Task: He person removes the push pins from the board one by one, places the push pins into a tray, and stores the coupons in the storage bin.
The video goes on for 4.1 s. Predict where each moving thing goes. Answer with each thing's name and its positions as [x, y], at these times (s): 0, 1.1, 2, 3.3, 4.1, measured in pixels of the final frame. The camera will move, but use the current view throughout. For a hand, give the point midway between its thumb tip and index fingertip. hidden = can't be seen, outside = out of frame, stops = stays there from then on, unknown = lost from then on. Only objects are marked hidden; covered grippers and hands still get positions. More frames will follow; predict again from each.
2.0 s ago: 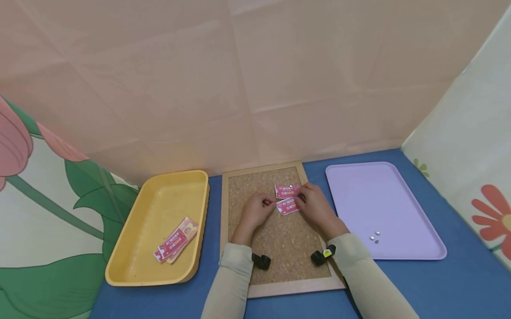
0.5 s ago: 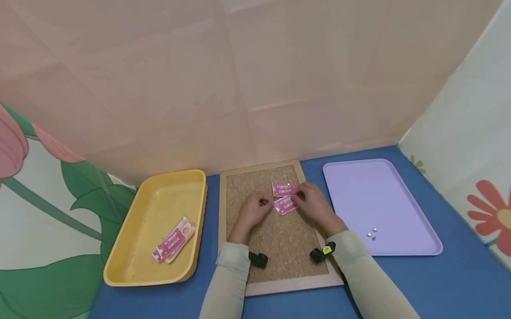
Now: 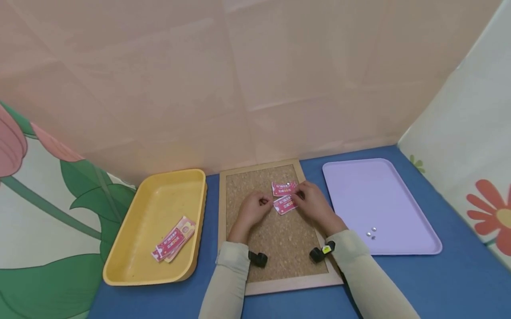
pink coupon: [284, 205] [273, 210] [195, 209] [171, 228] [177, 232]
silver push pin: [291, 196] [326, 207] [371, 219] [376, 226] [375, 228]
left hand: [281, 203] [266, 211] [187, 217] [164, 234] [168, 226]
right hand: [302, 196] [337, 208] [381, 220] [387, 225] [385, 224]

